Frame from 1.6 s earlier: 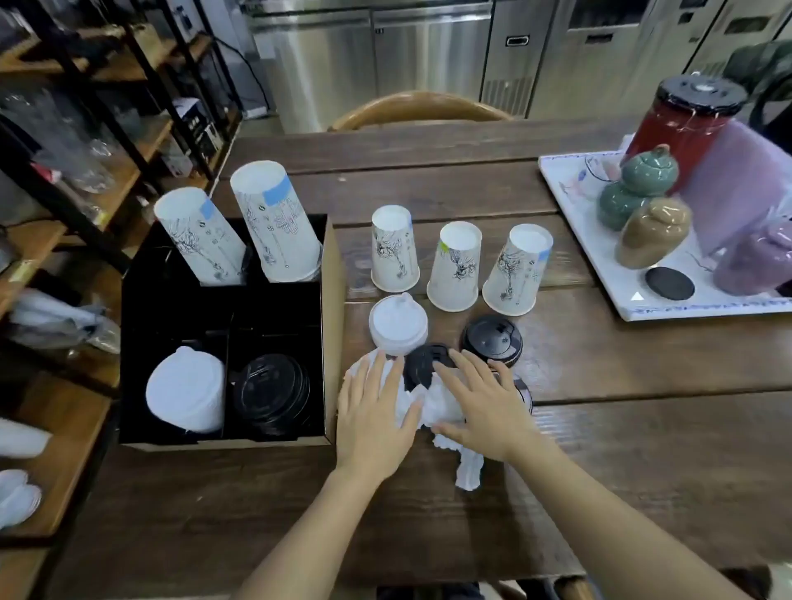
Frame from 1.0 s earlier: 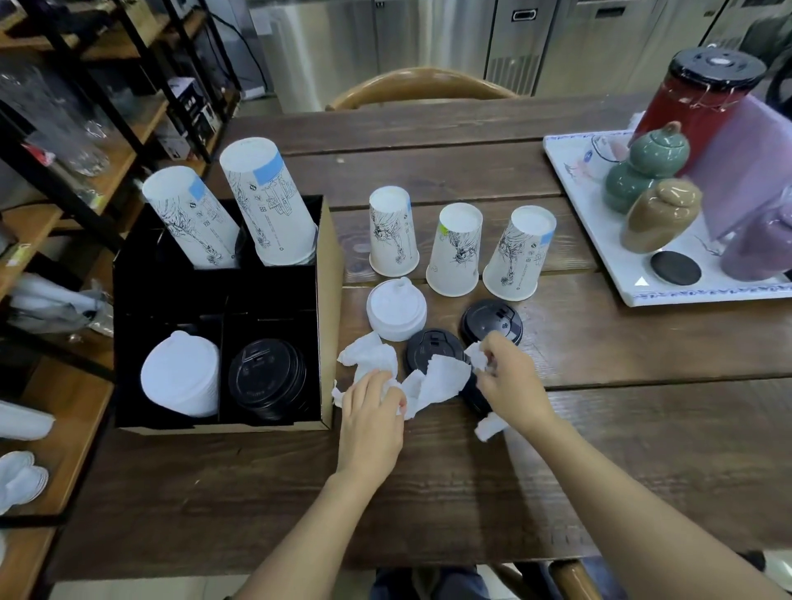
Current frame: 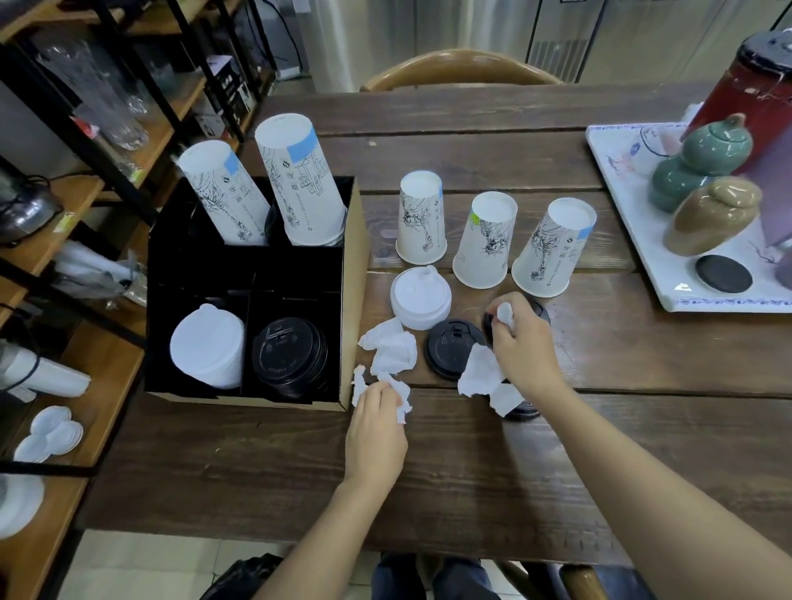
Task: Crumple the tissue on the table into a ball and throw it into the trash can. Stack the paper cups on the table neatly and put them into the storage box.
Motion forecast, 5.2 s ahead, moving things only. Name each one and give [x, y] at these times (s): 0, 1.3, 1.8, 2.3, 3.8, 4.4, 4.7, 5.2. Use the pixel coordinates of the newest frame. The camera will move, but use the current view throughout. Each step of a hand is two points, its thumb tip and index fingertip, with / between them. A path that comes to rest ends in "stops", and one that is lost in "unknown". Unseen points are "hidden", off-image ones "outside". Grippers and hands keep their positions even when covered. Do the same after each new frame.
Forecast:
white tissue: [476, 374] [427, 351] [419, 425] outside outside outside hidden hidden
left hand: [387, 418]/[397, 398] [387, 417]/[379, 422] [419, 430]/[421, 424] outside/[258, 579] outside outside outside outside
right hand: [502, 322]/[492, 320] [426, 317]/[442, 317] [414, 365]/[407, 361] [228, 587]/[211, 582] outside outside outside [6, 512]/[34, 335]

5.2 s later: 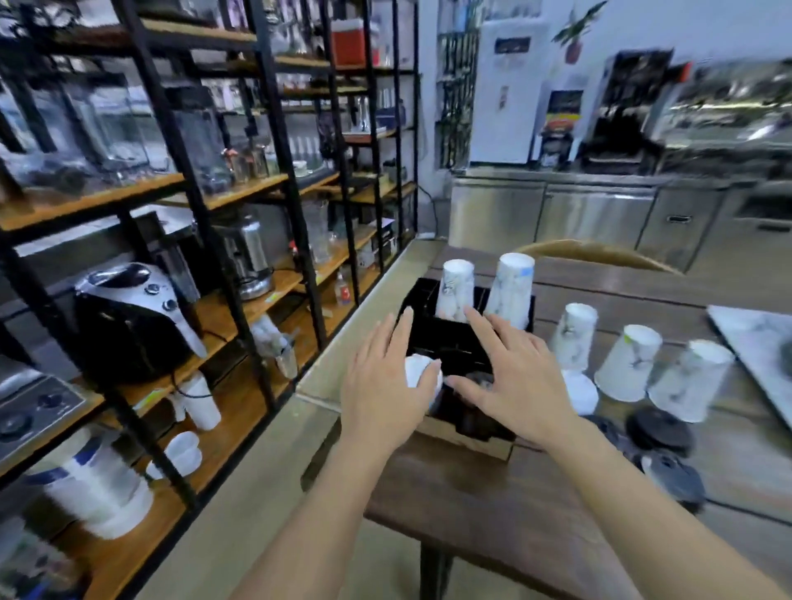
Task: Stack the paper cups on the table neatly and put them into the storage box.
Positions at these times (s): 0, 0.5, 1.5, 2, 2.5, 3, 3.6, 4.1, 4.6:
printed paper cup with blue mark: [691, 381] [691, 381] [691, 381] [729, 351] [739, 294] [674, 299] [636, 359] [657, 280] [589, 295]
printed paper cup with green mark: [629, 362] [629, 362] [629, 362] [629, 362] [629, 362] [629, 362] [630, 378] [646, 305] hidden
left hand: [439, 354]/[406, 301] [634, 312]/[609, 271] [702, 371]/[706, 354] [714, 356]/[725, 344] [749, 305]/[733, 259] [682, 308]/[664, 271] [638, 368]/[627, 340] [655, 281]/[649, 260] [565, 289]/[578, 290]
right hand: [450, 373]/[468, 307] [665, 318]/[679, 276] [700, 372]/[716, 351] [718, 345]/[737, 335] [732, 293]/[773, 253] [663, 296]/[681, 272] [626, 368]/[638, 341] [638, 298]/[658, 272] [582, 308]/[594, 288]

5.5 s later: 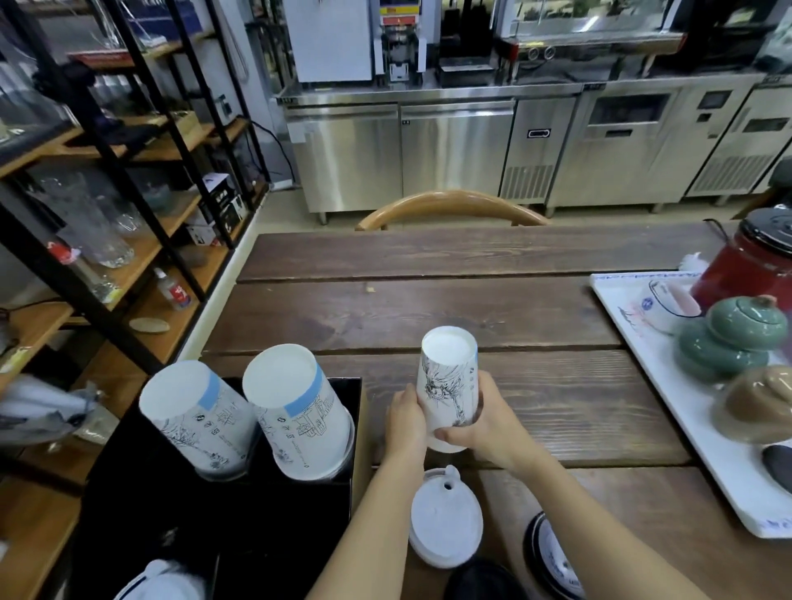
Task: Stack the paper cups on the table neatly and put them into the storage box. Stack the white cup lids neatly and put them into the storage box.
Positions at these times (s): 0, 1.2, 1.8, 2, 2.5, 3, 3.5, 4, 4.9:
printed paper cup with blue mark: [448, 381] [283, 386] [291, 396] stops
white cup lid: [445, 517] [445, 517] [445, 517] [445, 517] [440, 514] [440, 516] [452, 483] [274, 588] outside
left hand: [413, 386]/[431, 391] [225, 368]/[275, 381] [247, 402]/[249, 393] [336, 458]/[305, 421] [430, 525]/[390, 488] [431, 523]/[424, 508] [432, 477]/[420, 462] [227, 597]/[227, 563] outside
right hand: [436, 441]/[453, 378] [277, 462]/[288, 394] [295, 480]/[316, 376] [375, 451]/[406, 374] [435, 531]/[451, 489] [448, 518]/[452, 492] [476, 457]/[471, 455] [296, 542]/[300, 531] [135, 593]/[171, 594]

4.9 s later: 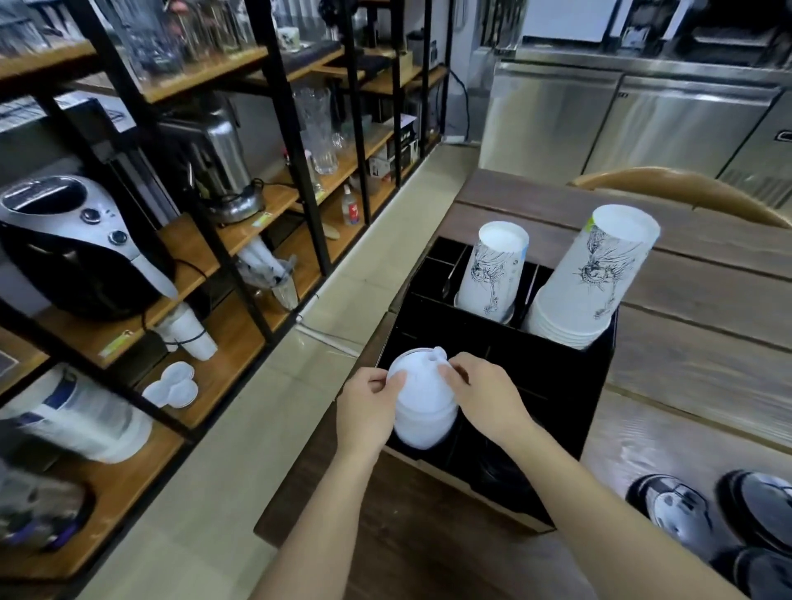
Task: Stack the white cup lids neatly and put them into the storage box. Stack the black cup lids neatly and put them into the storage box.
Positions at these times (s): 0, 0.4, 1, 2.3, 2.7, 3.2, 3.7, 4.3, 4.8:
black cup lid: [671, 513] [671, 513] [671, 513] outside outside outside outside outside [787, 506]
black cup lid: [757, 575] [757, 575] [757, 575] [757, 575] [757, 575] outside outside hidden hidden
black cup lid: [759, 507] [759, 507] [759, 507] [759, 507] [759, 507] [759, 507] [759, 507] [759, 507] [749, 526]
left hand: [403, 370]/[398, 373] [406, 373]/[397, 381] [640, 432]/[616, 373] outside/[787, 511] [787, 591]/[749, 573] outside/[750, 585] outside/[771, 580] outside/[791, 446] [782, 483]/[738, 456]
right hand: [442, 359]/[448, 375] [442, 365]/[456, 382] [629, 402]/[627, 391] outside outside outside outside outside outside

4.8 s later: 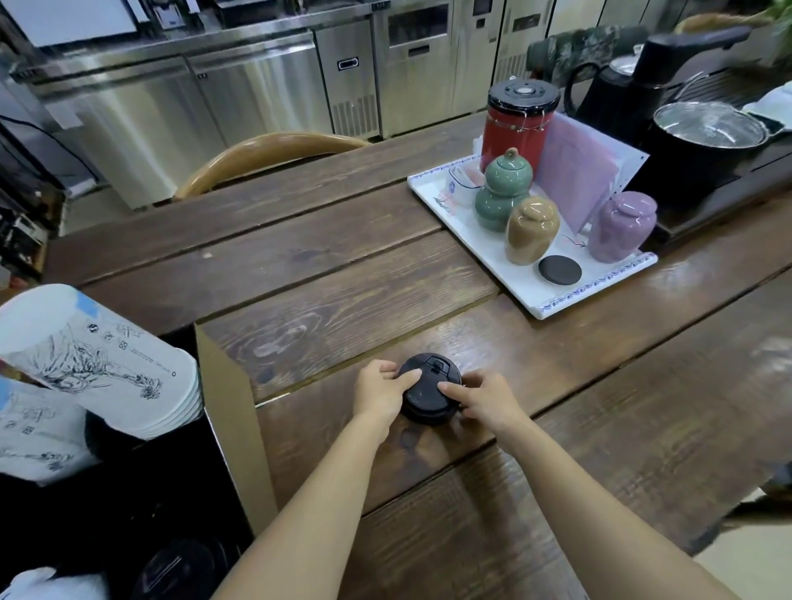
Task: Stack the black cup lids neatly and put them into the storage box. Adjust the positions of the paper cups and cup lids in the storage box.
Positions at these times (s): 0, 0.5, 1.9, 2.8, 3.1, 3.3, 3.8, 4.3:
black cup lid: [428, 384] [420, 385] [133, 597] outside stops
left hand: [419, 369]/[397, 364] [411, 380]/[404, 377] outside outside [56, 597]/outside outside [112, 402]/[52, 328] outside
right hand: [437, 382]/[444, 388] [428, 389]/[443, 377] [147, 564]/[180, 532] [156, 585]/[184, 563] [165, 509]/[185, 489] [165, 446]/[168, 409] [125, 443]/[6, 390] [143, 405]/[136, 360]

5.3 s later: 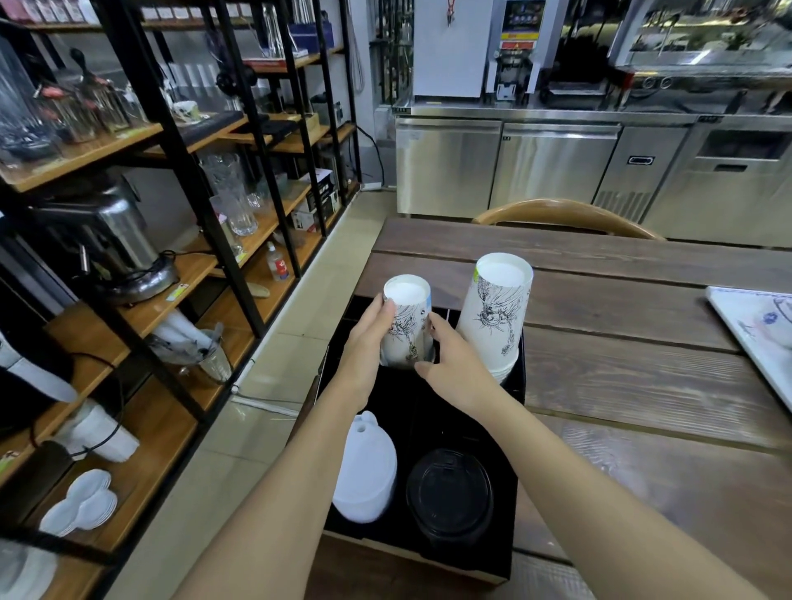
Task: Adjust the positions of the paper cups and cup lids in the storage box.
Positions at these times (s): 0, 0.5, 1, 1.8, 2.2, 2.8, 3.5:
black cup lid: [449, 492] [449, 492] [457, 494] [463, 495] [453, 524] stops
left hand: [394, 304]/[402, 293] [421, 404]/[426, 393] [447, 474]/[432, 437] [460, 471]/[446, 450] [443, 456]/[431, 428] [347, 454]/[335, 438] [343, 445]/[338, 411]
right hand: [420, 365]/[409, 325] [458, 410]/[454, 397] [467, 470]/[453, 454] [483, 467]/[475, 458] [467, 426]/[470, 407] [376, 440]/[401, 449] [374, 463]/[405, 457]

